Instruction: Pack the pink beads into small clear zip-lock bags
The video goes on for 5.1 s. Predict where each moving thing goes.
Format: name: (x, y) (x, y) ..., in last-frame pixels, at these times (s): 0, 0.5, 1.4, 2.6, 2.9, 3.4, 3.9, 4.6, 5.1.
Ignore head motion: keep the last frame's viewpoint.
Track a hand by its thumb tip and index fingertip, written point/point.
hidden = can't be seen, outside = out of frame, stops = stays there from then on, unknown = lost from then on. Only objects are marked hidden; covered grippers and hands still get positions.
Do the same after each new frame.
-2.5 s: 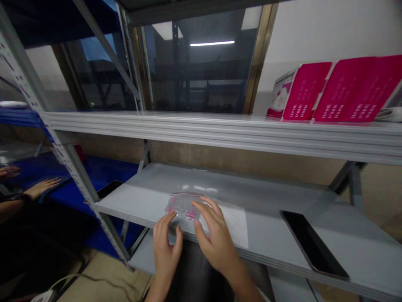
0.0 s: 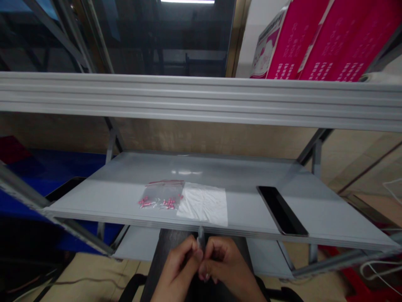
small clear zip-lock bag: (200, 240) (201, 246) (192, 243) (208, 190) (208, 190) (207, 190) (206, 189) (214, 238) (213, 246)
left hand: (205, 248)/(201, 266) (198, 253)/(197, 267) (202, 251)/(193, 231) (212, 194)/(207, 186) (210, 195)/(206, 186) (214, 195)/(213, 185) (207, 200)/(209, 184) (207, 220)/(206, 216) (201, 220)/(198, 227)
right hand: (194, 263)/(205, 267) (211, 252)/(214, 262) (213, 225)/(209, 227) (218, 183)/(209, 183) (217, 182)/(208, 183) (222, 180)/(213, 181) (225, 178)/(217, 178) (215, 219)/(217, 228) (217, 221)/(213, 233)

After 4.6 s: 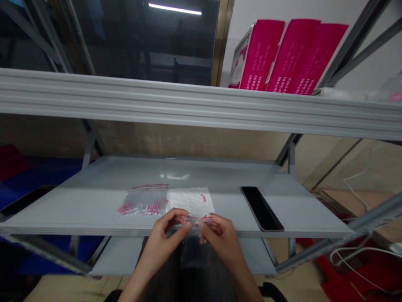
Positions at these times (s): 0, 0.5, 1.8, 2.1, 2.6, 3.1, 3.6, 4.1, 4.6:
small clear zip-lock bag: (195, 241) (191, 247) (186, 247) (185, 237) (217, 191) (222, 202) stops
small clear zip-lock bag: hidden hidden hidden hidden hidden hidden (149, 203) (177, 215) (187, 245)
bunch of pink beads: hidden hidden hidden hidden hidden hidden hidden (167, 231) (176, 238)
left hand: (189, 223)/(189, 219) (183, 224)/(181, 232) (185, 227)/(183, 237) (180, 223)/(188, 232) (191, 221)/(195, 212) (192, 234)/(198, 226) (153, 208)/(156, 204) (157, 216)/(164, 219) (167, 232)/(166, 236)
right hand: (197, 222)/(199, 231) (199, 224)/(195, 236) (197, 231)/(193, 244) (200, 230)/(193, 227) (225, 186)/(222, 188) (227, 189)/(219, 190) (167, 212)/(154, 199) (195, 201)/(188, 211) (185, 242)/(187, 251)

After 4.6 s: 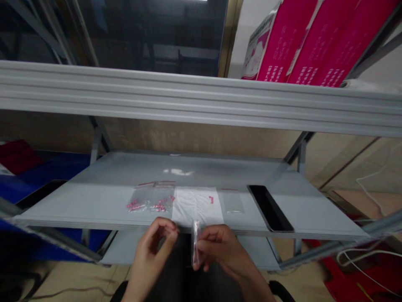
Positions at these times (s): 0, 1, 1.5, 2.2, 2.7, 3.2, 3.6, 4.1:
small clear zip-lock bag: (196, 243) (202, 249) (204, 253) (202, 256) (195, 253) (202, 197) stops
bunch of pink beads: (185, 236) (205, 250) hidden hidden (192, 269) hidden hidden hidden
left hand: (176, 230)/(175, 234) (195, 251)/(191, 271) (207, 269)/(207, 235) (208, 260)/(209, 236) (203, 251)/(207, 241) (206, 204)/(205, 192) stops
right hand: (194, 241)/(196, 249) (213, 257)/(215, 267) (214, 254)/(217, 264) (204, 266)/(191, 247) (214, 242)/(204, 249) (222, 188)/(214, 187) (216, 185)/(208, 185) (215, 186)/(206, 186)

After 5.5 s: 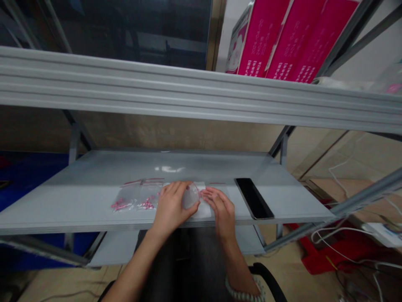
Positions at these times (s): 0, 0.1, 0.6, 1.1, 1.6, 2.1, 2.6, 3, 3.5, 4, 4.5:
small clear zip-lock bag: (190, 197) (191, 191) hidden hidden hidden (194, 188) (185, 189) (189, 225) (192, 240) (191, 247) (195, 243)
left hand: (195, 200)/(192, 185) (193, 197)/(192, 183) (197, 186)/(197, 186) (197, 183)/(198, 186) (196, 183)/(198, 186) (194, 191)/(194, 183) (189, 193)/(183, 179) (194, 224)/(185, 202) (188, 225)/(185, 233) (184, 224)/(184, 231) (194, 221)/(194, 231)
right hand: (212, 191)/(205, 187) (215, 183)/(206, 181) (201, 181)/(194, 182) (201, 182)/(193, 183) (201, 182)/(193, 183) (202, 181)/(194, 181) (205, 181)/(202, 177) (195, 211)/(196, 223) (196, 228)/(199, 236) (202, 230)/(203, 245) (202, 229)/(203, 244)

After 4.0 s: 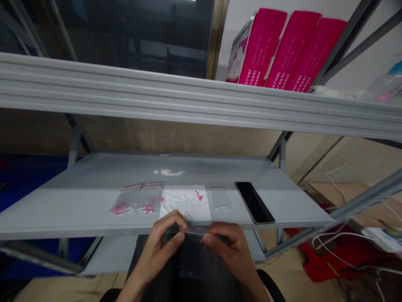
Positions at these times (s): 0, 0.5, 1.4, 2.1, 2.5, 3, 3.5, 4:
small clear zip-lock bag: (194, 252) (197, 248) (207, 245) (203, 249) (220, 208) (211, 193) (216, 199) (216, 199)
left hand: (186, 229)/(186, 236) (196, 226)/(195, 236) (198, 232)/(196, 244) (198, 231)/(195, 245) (185, 216)/(184, 199) (143, 210)/(142, 202) (156, 205)/(157, 199) (137, 202)/(141, 202)
right hand: (204, 235)/(205, 251) (204, 234)/(205, 249) (214, 243)/(209, 223) (208, 233)/(206, 237) (223, 193)/(216, 188) (216, 189)/(207, 177) (190, 205)/(177, 193) (178, 202)/(173, 206)

